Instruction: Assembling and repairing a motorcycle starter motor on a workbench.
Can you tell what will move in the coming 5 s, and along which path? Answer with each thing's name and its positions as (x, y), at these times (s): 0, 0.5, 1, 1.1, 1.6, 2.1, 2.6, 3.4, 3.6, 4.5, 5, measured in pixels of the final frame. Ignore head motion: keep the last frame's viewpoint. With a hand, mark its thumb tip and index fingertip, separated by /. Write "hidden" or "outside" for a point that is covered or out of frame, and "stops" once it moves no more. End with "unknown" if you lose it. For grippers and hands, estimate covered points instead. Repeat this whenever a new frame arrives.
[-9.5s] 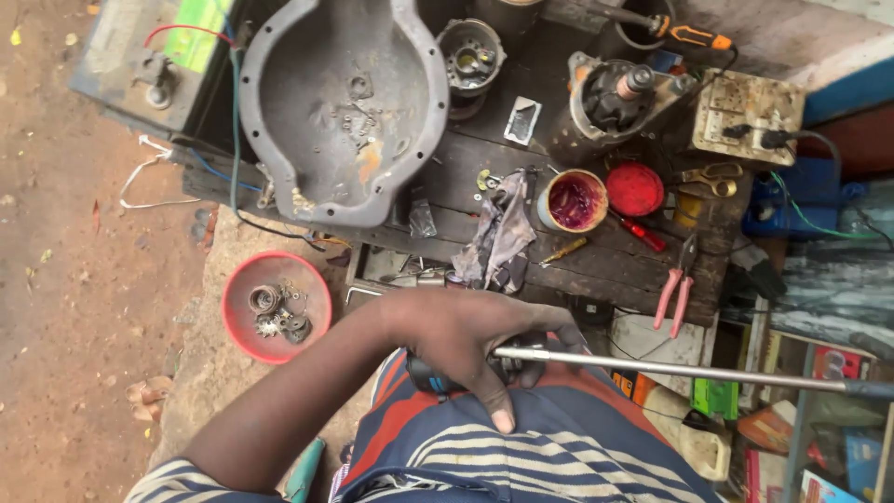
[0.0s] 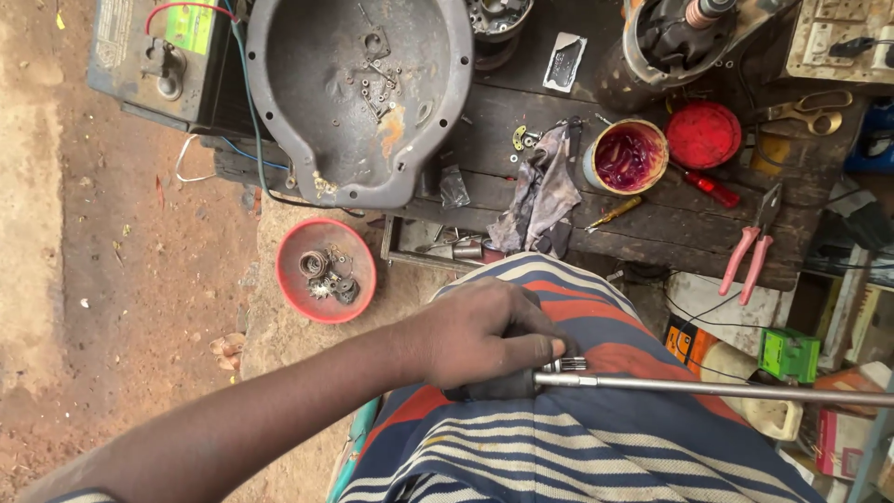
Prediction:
T-handle socket wrench: hidden hidden (775, 293) (735, 287) (647, 334) (620, 306) (624, 305) (628, 285) (620, 286) (633, 325) (640, 348)
black cylindrical starter solenoid: (510, 374) (499, 360) (476, 274) (492, 223) (543, 234) (540, 233) (542, 236) (543, 248) (540, 249) (537, 259) (537, 260)
left hand: (554, 354)/(557, 353) (541, 341)/(546, 337) (501, 284)/(490, 225) (512, 257)/(508, 207) (550, 252)/(555, 214) (560, 259)/(554, 221) (546, 259)/(551, 222) (541, 266)/(552, 234) (539, 267)/(548, 240) (527, 274)/(539, 248) (535, 276)/(547, 239)

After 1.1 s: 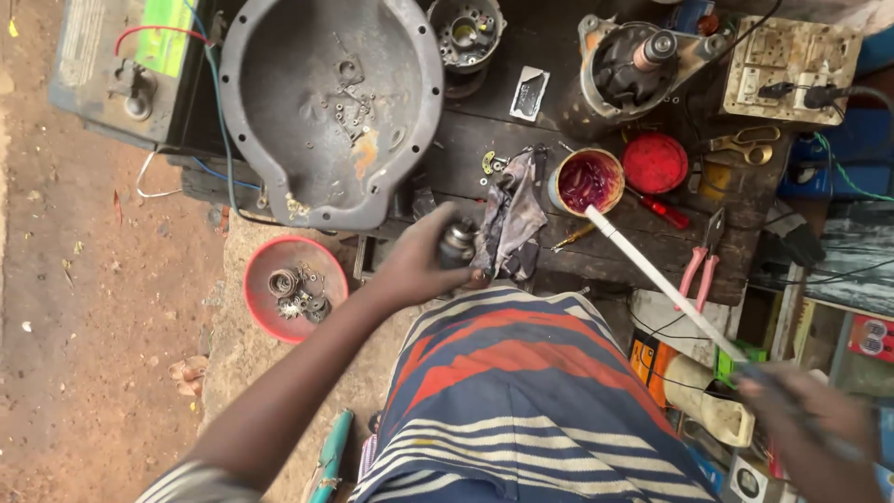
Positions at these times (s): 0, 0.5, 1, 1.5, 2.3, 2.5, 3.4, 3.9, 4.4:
T-handle socket wrench: (684, 305) (605, 351) (580, 324) (583, 324) (587, 304) (580, 305) (593, 343) (601, 365) (584, 297)
black cylindrical starter solenoid: (455, 246) (508, 256) (505, 255) (507, 258) (509, 270) (507, 270) (504, 280) (504, 281) (504, 250)
left hand: (475, 278)/(470, 231) (515, 273)/(519, 237) (524, 280)/(518, 244) (512, 280)/(516, 244) (508, 286)/(518, 256) (506, 288)/(514, 262) (495, 295)/(506, 270) (503, 297)/(514, 261) (516, 279)/(505, 214)
right hand: (753, 391)/(745, 381) (655, 405)/(652, 393) (634, 375)/(631, 361) (634, 371)/(634, 359) (637, 338)/(609, 305) (631, 330)/(610, 315) (613, 369)/(593, 343) (633, 383)/(615, 377) (622, 335)/(618, 318)

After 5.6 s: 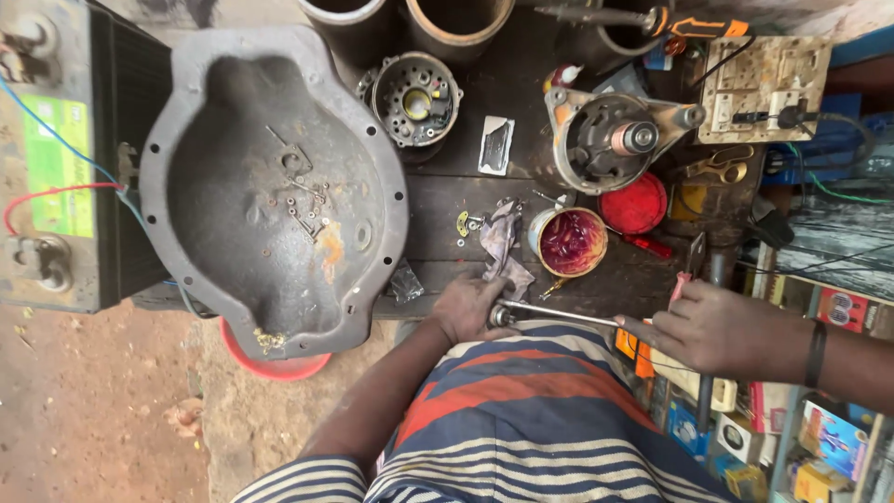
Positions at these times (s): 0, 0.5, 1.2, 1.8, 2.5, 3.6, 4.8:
T-handle socket wrench: (601, 321) (602, 330) (608, 300) (622, 335) (620, 355) (615, 342) (588, 348)
left hand: (517, 336)/(505, 295) (507, 333)/(498, 306) (509, 319)/(503, 288) (513, 334)/(508, 299) (512, 328)/(499, 275) (512, 333)/(506, 293) (506, 343)/(499, 308)
right hand: (682, 341)/(614, 318) (655, 353)/(627, 328) (659, 309)/(665, 306) (720, 362)/(678, 298) (721, 382)/(654, 321) (690, 362)/(629, 337) (669, 391)/(628, 355)

